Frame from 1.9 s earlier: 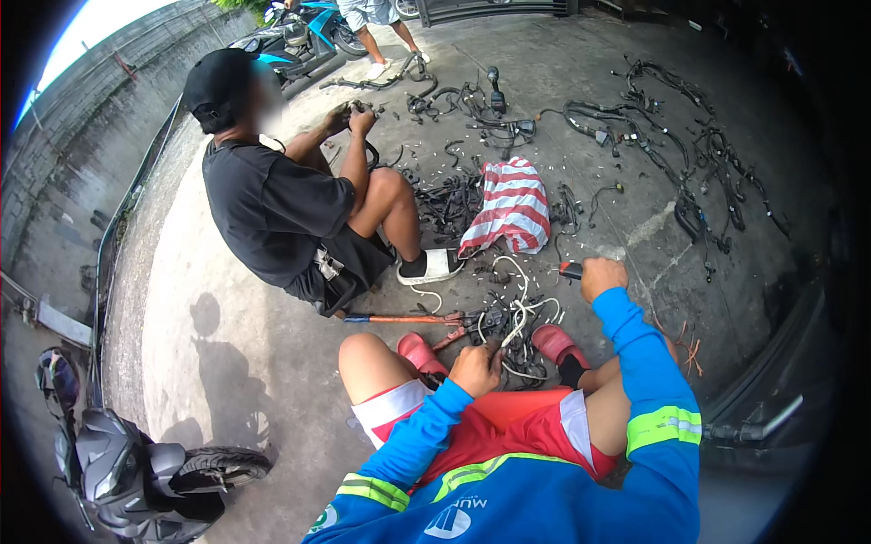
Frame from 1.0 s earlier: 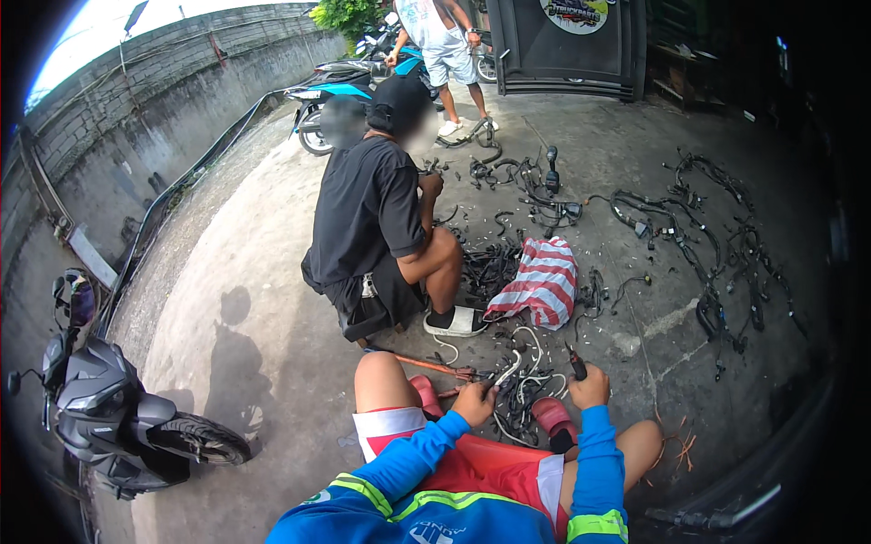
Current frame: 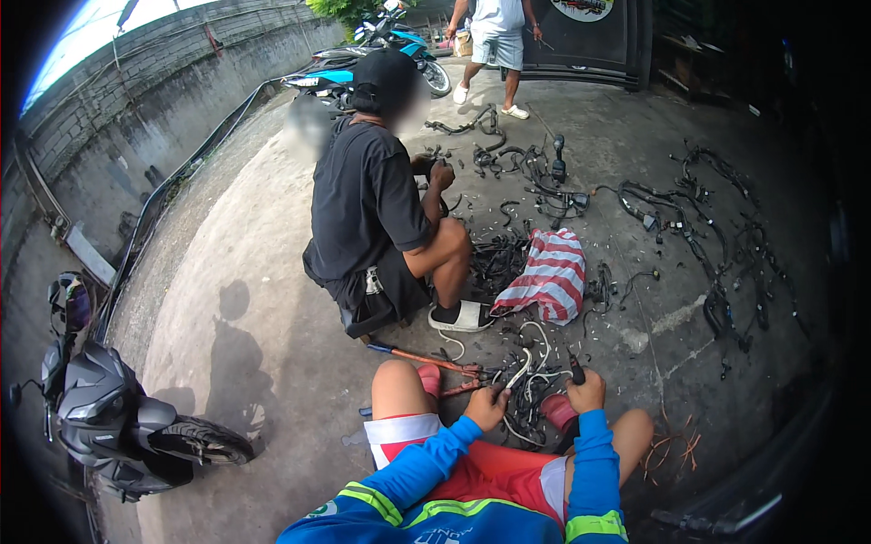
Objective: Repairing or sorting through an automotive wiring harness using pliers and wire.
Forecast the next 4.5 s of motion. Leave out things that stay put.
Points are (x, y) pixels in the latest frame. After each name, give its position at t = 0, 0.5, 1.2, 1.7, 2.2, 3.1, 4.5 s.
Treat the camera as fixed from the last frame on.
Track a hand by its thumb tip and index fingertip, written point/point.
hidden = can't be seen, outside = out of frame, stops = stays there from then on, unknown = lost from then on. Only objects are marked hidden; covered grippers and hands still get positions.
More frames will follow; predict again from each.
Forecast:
black and orange utility knife: (576, 371) (567, 380) (578, 385) (570, 382) (550, 386) (646, 432) (641, 443)
right hand: (569, 379)/(576, 379) (563, 385)/(570, 383) (572, 387)/(579, 383) (565, 387)/(572, 383) (545, 393)/(552, 386) (641, 428)/(637, 433) (633, 445)/(625, 449)

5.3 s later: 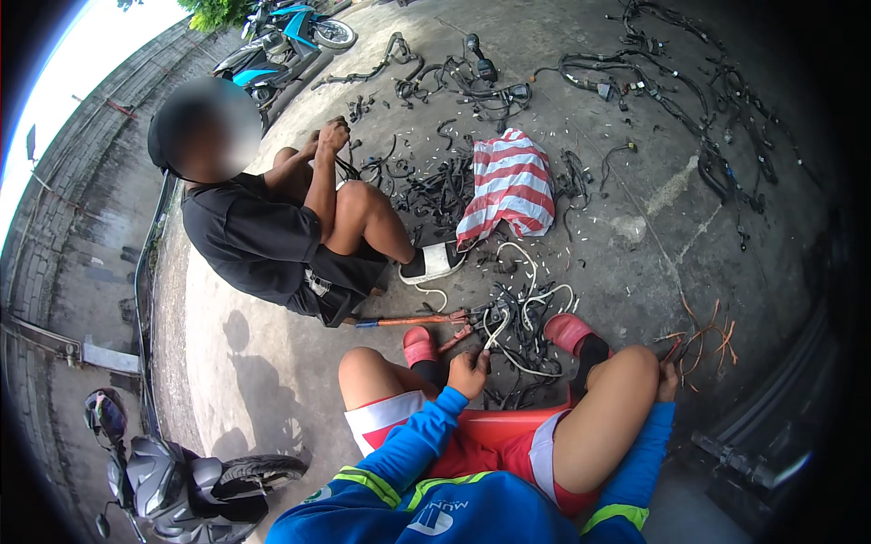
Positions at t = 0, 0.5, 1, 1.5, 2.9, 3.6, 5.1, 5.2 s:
black and orange utility knife: (672, 355) (668, 360) (671, 345) (674, 344) (563, 307) (514, 316) (506, 326) (508, 321)
white insulated cable: (497, 333) (502, 332) (505, 328) (505, 324) (470, 317) (483, 346) (467, 319) (468, 318)
left hand: (487, 351)/(486, 358) (491, 351)/(490, 358) (495, 347)/(495, 350) (493, 347)/(493, 349) (456, 347)/(474, 343) (475, 367)/(487, 368) (459, 345)/(467, 353) (460, 340)/(468, 350)
right hand: (665, 363)/(658, 365) (660, 366)/(657, 368) (663, 352)/(658, 357) (670, 349)/(663, 354) (541, 300)/(541, 310) (487, 323)/(493, 331) (519, 330)/(515, 321) (525, 324)/(522, 317)

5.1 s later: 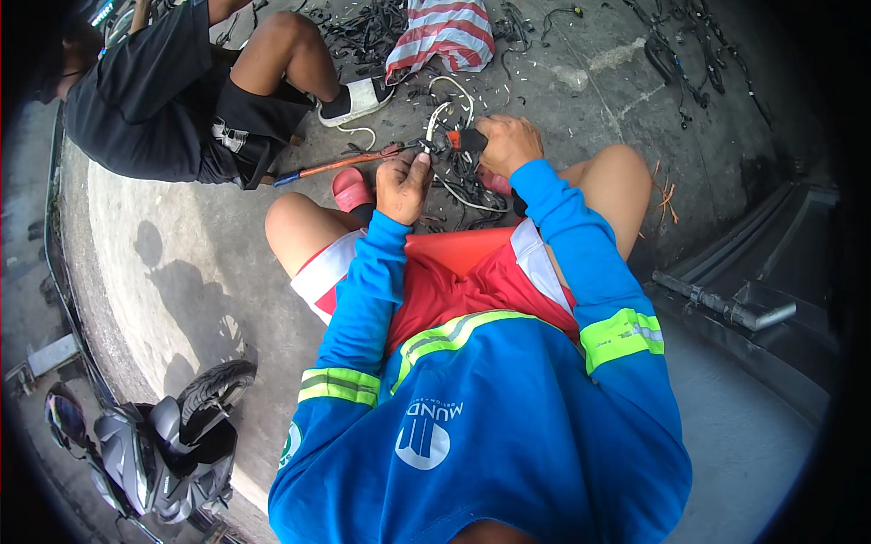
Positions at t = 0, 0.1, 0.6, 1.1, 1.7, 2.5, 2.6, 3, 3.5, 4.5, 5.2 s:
black and orange utility knife: (470, 139) (470, 134) (528, 94) (474, 148) (501, 119) (481, 156) (486, 155) (485, 147) (536, 123) (493, 117) (495, 122)
white insulated cable: (431, 125) (430, 127) (413, 130) (437, 125) (445, 140) (434, 132) (434, 133) (438, 135) (429, 144) (421, 135) (419, 136)
left hand: (424, 155)/(432, 166) (422, 151)/(431, 164) (407, 162)/(419, 169) (429, 162)/(436, 180) (438, 176)/(439, 181) (425, 171)/(429, 180) (425, 173)/(426, 177) (425, 178)/(424, 171) (413, 181)/(415, 188) (416, 171)/(420, 170) (418, 177)/(427, 170)
right hand: (486, 142)/(479, 133) (491, 137)/(485, 130) (536, 112)/(539, 99) (489, 160)/(487, 139) (518, 131)/(519, 124) (498, 165)/(501, 149) (507, 163)/(504, 147) (518, 153)/(510, 138) (560, 142)/(560, 131) (500, 154)/(489, 139) (506, 147)/(489, 128)

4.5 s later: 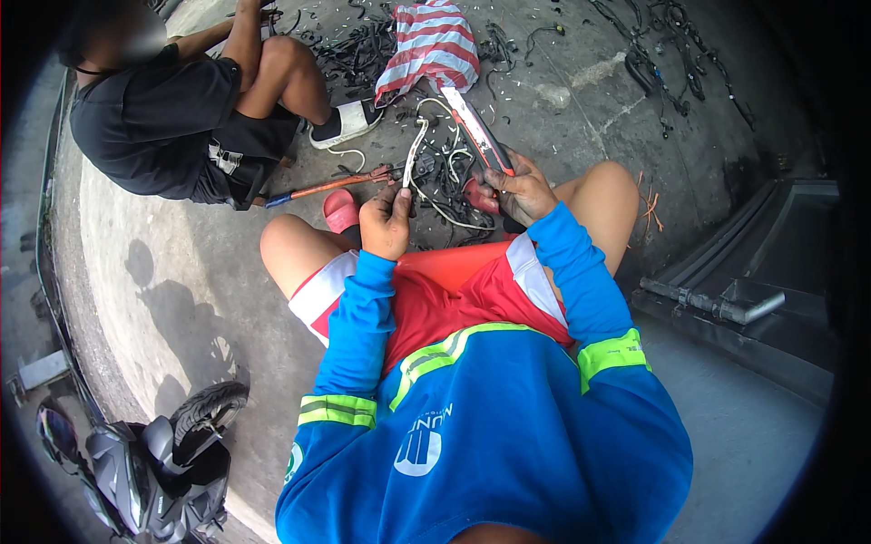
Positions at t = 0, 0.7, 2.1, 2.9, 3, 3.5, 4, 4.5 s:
black and orange utility knife: (480, 136) (483, 141) (478, 137) (444, 169) (447, 167) (525, 114) (452, 173) (451, 172)
white insulated cable: (412, 155) (410, 156) (411, 141) (415, 137) (418, 137) (398, 151) (408, 140) (419, 146)
right hand: (488, 172)/(477, 157) (494, 165)/(477, 147) (459, 153)/(462, 133) (468, 177)/(460, 160) (468, 175)/(464, 161) (526, 135)/(527, 124) (469, 185)/(461, 166) (469, 183)/(465, 163)

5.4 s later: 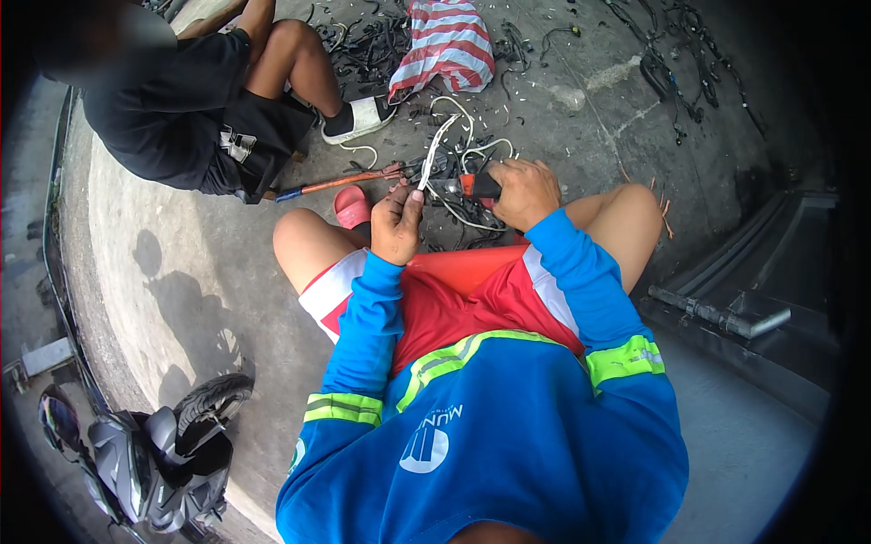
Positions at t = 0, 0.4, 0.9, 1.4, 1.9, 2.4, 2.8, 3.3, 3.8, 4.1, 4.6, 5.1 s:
black and orange utility knife: (480, 185) (473, 179) (471, 180) (513, 156) (482, 178) (484, 168) (493, 137) (513, 146) (475, 156) (486, 142) (452, 169) (457, 160)
white insulated cable: (431, 154) (438, 153) (437, 156) (420, 149) (436, 152) (437, 159) (444, 172) (449, 171) (457, 175) (460, 171) (453, 144) (458, 134)
left hand: (417, 192)/(419, 210) (423, 197)/(421, 216) (426, 197)/(426, 212) (406, 188)/(411, 206) (420, 194)/(417, 212) (424, 197)/(424, 210) (433, 211)/(423, 220) (430, 202)/(431, 218) (444, 206)/(444, 221) (438, 196)/(444, 212) (437, 199)/(434, 206) (442, 197)/(442, 211)
right hand: (490, 193)/(494, 177) (483, 190)/(487, 171) (482, 191)/(480, 176) (518, 172)/(519, 158) (507, 183)/(498, 170) (513, 164)/(506, 159) (528, 131)/(522, 129) (516, 165)/(518, 154) (451, 175)/(456, 178) (459, 160)/(465, 166) (452, 185)/(457, 169) (456, 175)/(462, 162)

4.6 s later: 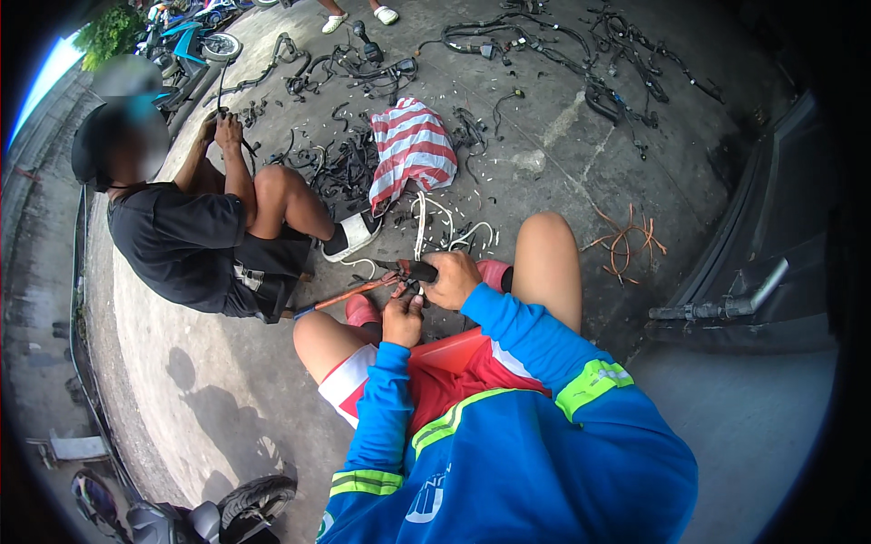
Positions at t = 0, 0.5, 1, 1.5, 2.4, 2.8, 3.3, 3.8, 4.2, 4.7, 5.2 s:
black and orange utility knife: (419, 271) (421, 262) (413, 266) (413, 271) (417, 268) (413, 260) (423, 252) (434, 245) (460, 229) (473, 227) (464, 226)
white insulated cable: (419, 248) (419, 238) (410, 242) (411, 248) (415, 247) (412, 237) (422, 272) (430, 270) (440, 262) stops
left hand: (419, 297)/(420, 304) (420, 295)/(425, 307) (415, 300)/(421, 317) (414, 303)/(417, 322) (416, 302)/(419, 316) (413, 295)/(418, 310) (420, 291)/(424, 297) (426, 295)/(426, 293) (430, 288)/(430, 289) (437, 285)/(438, 290) (435, 291)/(438, 293)
right hand: (422, 284)/(424, 269) (422, 275)/(425, 263) (414, 279)/(417, 268) (415, 284)/(418, 273) (417, 280)/(422, 269) (413, 273)/(418, 264) (415, 263)/(424, 255) (427, 258)/(436, 256) (441, 239)/(446, 242) (460, 238)/(464, 239) (448, 244)/(454, 246)

